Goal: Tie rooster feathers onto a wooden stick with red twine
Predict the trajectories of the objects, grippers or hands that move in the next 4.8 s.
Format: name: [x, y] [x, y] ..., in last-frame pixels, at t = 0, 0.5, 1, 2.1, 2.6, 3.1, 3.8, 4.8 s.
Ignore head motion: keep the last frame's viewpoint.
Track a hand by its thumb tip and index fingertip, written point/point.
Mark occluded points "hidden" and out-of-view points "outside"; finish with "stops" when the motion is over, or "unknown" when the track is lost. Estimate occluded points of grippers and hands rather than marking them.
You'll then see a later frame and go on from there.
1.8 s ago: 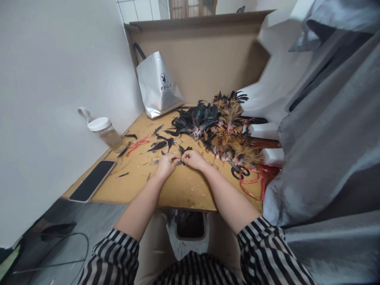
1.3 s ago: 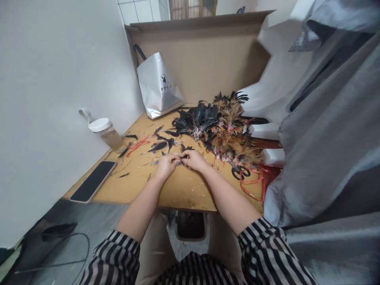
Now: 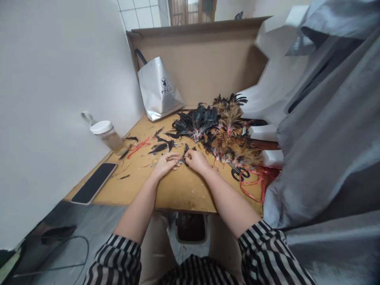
small dark brown feather bunch: [183, 155] [177, 143] [195, 140] [185, 145] [186, 144] [187, 142] [188, 142] [191, 143]
left hand: [181, 162]/[180, 156] [172, 151]/[172, 153] [193, 149]/[191, 150] [185, 152]/[184, 152] [188, 152]/[186, 154] [189, 155]/[188, 156] [189, 153]/[187, 155] [191, 153]/[188, 152]
right hand: [187, 158]/[186, 159] [194, 144]/[194, 142] [192, 145]/[194, 149] [186, 151]/[188, 153] [186, 148]/[191, 154] [186, 148]/[191, 153] [186, 149]/[192, 152] [191, 146]/[194, 152]

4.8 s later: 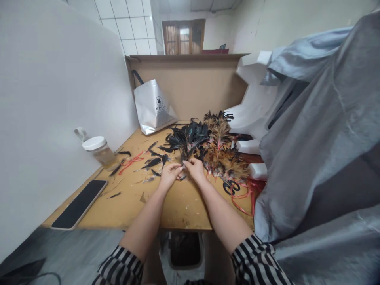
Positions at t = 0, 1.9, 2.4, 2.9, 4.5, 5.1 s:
wooden stick: hidden hidden hidden hidden [97, 263] [169, 208]
left hand: [184, 168]/[181, 167] [54, 206]/[54, 206] [61, 214]/[64, 212] [62, 215]/[65, 215] [36, 189]/[46, 181] [184, 159]/[182, 158]
right hand: [184, 161]/[187, 167] [189, 165]/[187, 165] [188, 166]/[186, 168] [187, 168]/[185, 170] [180, 170]/[180, 174] [175, 172]/[173, 174]

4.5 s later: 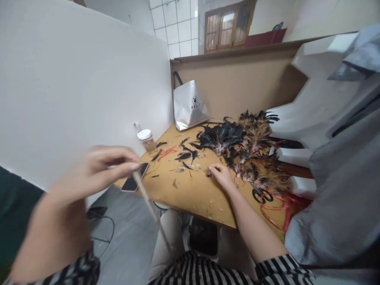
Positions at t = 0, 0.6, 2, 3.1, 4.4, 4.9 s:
wooden stick: [153, 214] [197, 197] [192, 203] [191, 201] [188, 200] [185, 199]
left hand: [127, 161]/[129, 157] [215, 157]/[212, 156] [211, 169]/[210, 172] [212, 169]/[211, 173] [203, 161]/[204, 163] [198, 160]/[199, 162]
right hand: [210, 167]/[209, 170] [205, 168]/[203, 169] [209, 164]/[211, 167] [210, 163]/[212, 167] [214, 159]/[216, 160] [216, 150]/[216, 153]

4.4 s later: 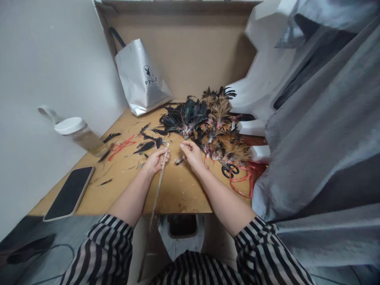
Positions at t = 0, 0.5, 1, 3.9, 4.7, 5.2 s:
wooden stick: [156, 202] [152, 201] [157, 195] [153, 196] [159, 182] [165, 184]
left hand: [168, 150]/[169, 152] [162, 149]/[164, 151] [163, 146]/[165, 148] [165, 147]/[166, 149] [166, 139]/[169, 139] [173, 142]/[171, 139]
right hand: [180, 145]/[182, 145] [182, 134]/[182, 137] [181, 128]/[183, 132] [205, 206]/[208, 217] [172, 133]/[177, 136] [170, 138]/[175, 141]

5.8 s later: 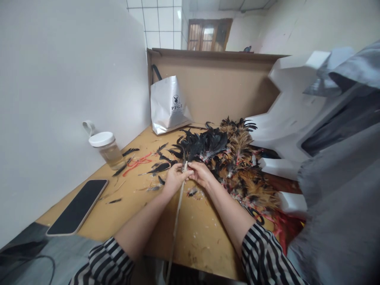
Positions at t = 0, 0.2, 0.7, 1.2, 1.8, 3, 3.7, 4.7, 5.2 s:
wooden stick: [176, 220] [176, 220] [171, 222] [168, 224] [164, 216] [166, 216] [166, 218] [166, 220] [166, 221]
bunch of long black feathers: hidden hidden hidden hidden hidden [218, 146] [226, 135] [189, 153] [186, 153]
left hand: [193, 172]/[185, 165] [194, 172]/[186, 167] [189, 169]/[189, 173] [190, 171]/[189, 175] [181, 165]/[181, 168] [182, 168]/[184, 169] [182, 168]/[184, 170] [186, 169]/[188, 172] [186, 168]/[185, 171]
right hand: [187, 163]/[190, 168] [186, 164]/[190, 168] [187, 165]/[193, 169] [185, 167]/[191, 172] [200, 153]/[201, 156] [211, 153]/[215, 157] [219, 146]/[222, 148] [189, 163]/[196, 163] [187, 164]/[191, 165]

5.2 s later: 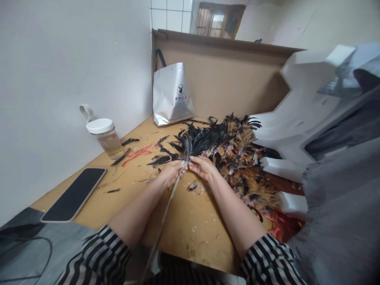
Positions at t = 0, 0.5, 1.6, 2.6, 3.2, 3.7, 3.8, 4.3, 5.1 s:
wooden stick: [164, 215] [165, 216] [159, 220] [159, 217] [164, 217] [165, 220] [165, 218] [164, 218] [182, 240]
bunch of long black feathers: [189, 146] [191, 143] [190, 143] [193, 143] [195, 143] [195, 145] [195, 143] [195, 143] [231, 148]
red twine: [274, 226] [274, 226] [274, 226] [274, 226] [274, 226] [274, 226] [278, 239] [298, 232] [236, 227]
left hand: [188, 163]/[186, 166] [190, 163]/[190, 167] [191, 162]/[186, 169] [191, 163]/[187, 173] [190, 165]/[190, 169] [190, 167]/[189, 168] [189, 166]/[189, 168] [189, 166]/[189, 167] [218, 185]/[221, 192]
right hand: [189, 158]/[193, 159] [189, 159]/[193, 161] [188, 161]/[192, 163] [187, 160]/[191, 165] [198, 162]/[198, 164] [283, 233]/[281, 235] [285, 243]/[282, 246] [315, 229]/[314, 235] [193, 242]/[179, 237]

